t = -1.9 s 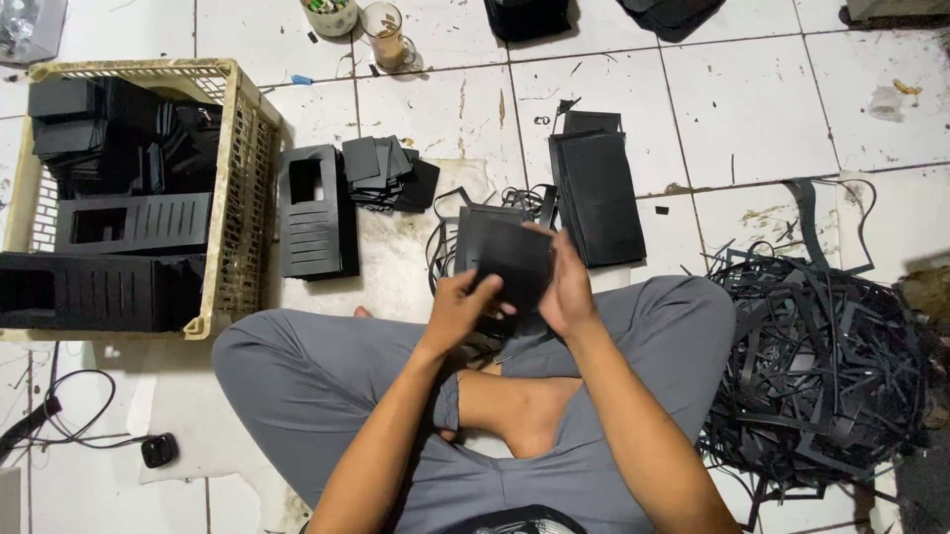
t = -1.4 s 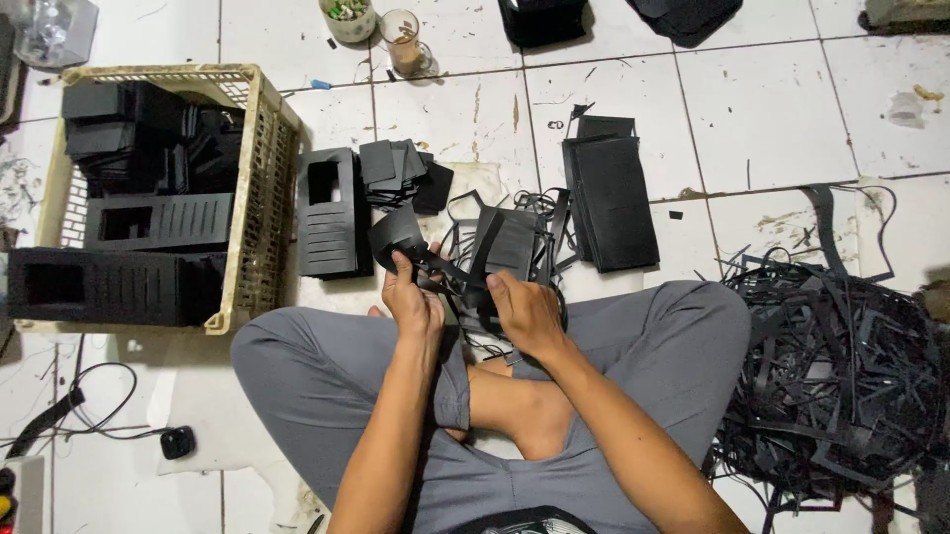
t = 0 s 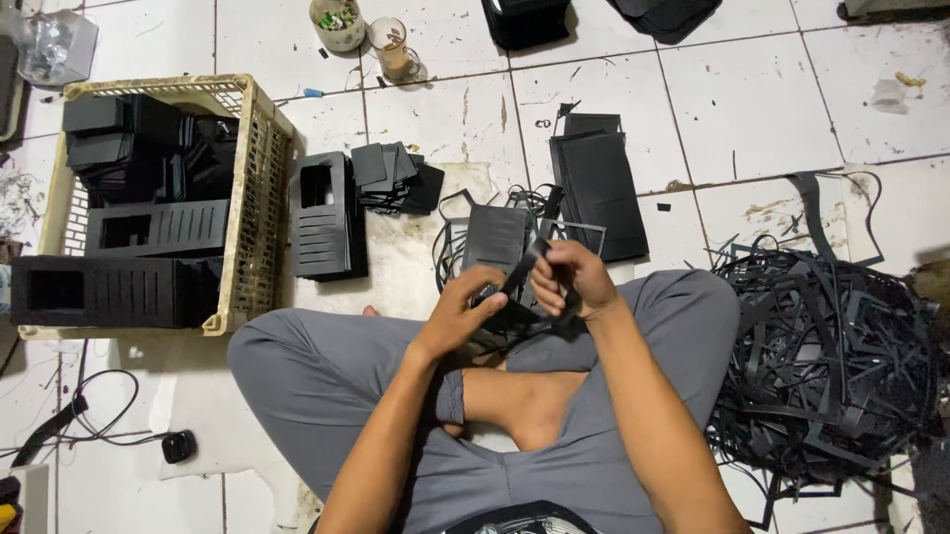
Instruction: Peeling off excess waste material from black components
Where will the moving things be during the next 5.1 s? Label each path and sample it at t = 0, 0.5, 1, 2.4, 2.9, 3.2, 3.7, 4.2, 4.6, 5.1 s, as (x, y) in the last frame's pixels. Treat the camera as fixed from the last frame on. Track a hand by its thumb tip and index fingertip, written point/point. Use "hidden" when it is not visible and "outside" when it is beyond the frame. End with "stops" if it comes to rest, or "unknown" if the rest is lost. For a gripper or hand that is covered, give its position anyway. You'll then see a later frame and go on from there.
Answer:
black slotted panel with window cutout: (522, 276) (494, 278) (494, 278) (476, 255) (487, 264) (485, 263) (489, 269) (483, 261) (483, 260) (470, 259)
left hand: (508, 300)/(506, 287) (475, 269)/(471, 275) (485, 277)/(482, 274) (475, 263)/(473, 265) (481, 267)/(477, 268) (479, 262)/(477, 263) (484, 269)/(478, 272) (477, 259)/(474, 270) (486, 270)/(481, 283) (473, 256)/(470, 267)
right hand: (554, 251)/(553, 272) (494, 269)/(497, 262) (494, 283)/(498, 281) (497, 269)/(498, 267) (487, 277)/(500, 287) (497, 272)/(496, 275) (493, 277)/(496, 275) (495, 276)/(499, 275) (500, 281)/(504, 283) (495, 273)/(498, 270)

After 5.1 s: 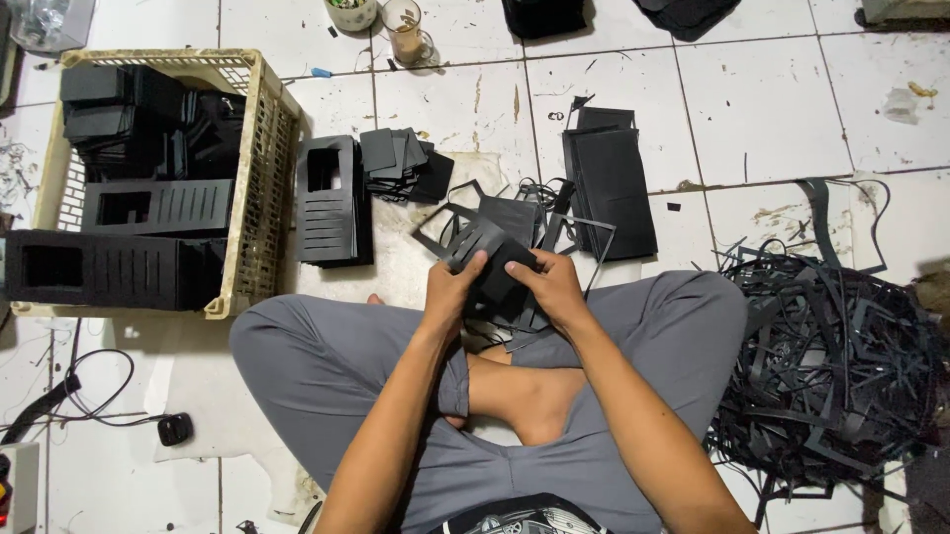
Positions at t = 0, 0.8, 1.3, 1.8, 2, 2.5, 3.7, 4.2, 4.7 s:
black slotted panel with window cutout: (482, 254) (486, 276) (476, 259) (489, 254) (494, 237) (489, 238) (485, 241) (491, 244) (487, 237)
left hand: (486, 251)/(481, 261) (495, 253)/(485, 261) (503, 263)/(493, 266) (516, 291)/(502, 274) (466, 248)/(468, 253) (494, 265)/(495, 258) (491, 266)/(478, 240) (500, 272)/(488, 250) (503, 269)/(489, 244)
right hand: (507, 268)/(510, 265) (509, 266)/(510, 271) (513, 272)/(511, 266) (509, 253)/(506, 248) (522, 248)/(508, 242) (506, 249)/(509, 232) (506, 261)/(502, 257) (511, 268)/(509, 262) (511, 270)/(505, 269)

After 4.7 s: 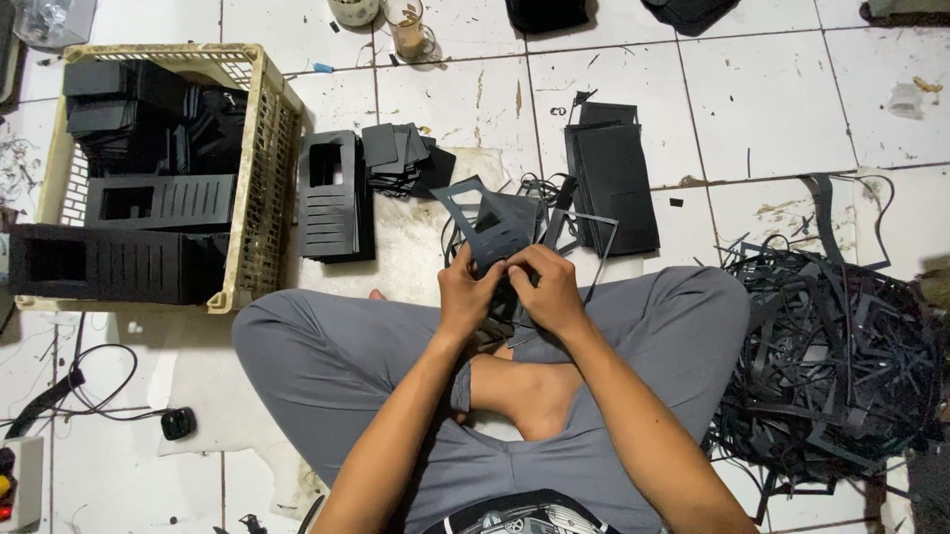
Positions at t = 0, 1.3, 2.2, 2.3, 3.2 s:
black slotted panel with window cutout: (488, 233) (481, 233) (537, 237) (531, 242) (487, 241)
left hand: (505, 265)/(490, 240) (488, 251)/(481, 234) (479, 255)/(490, 254) (487, 247)/(502, 259) (490, 256)/(493, 263)
right hand: (513, 266)/(507, 266) (525, 261)/(525, 249) (558, 242)/(567, 214) (553, 242)/(562, 213) (510, 263)/(511, 262)

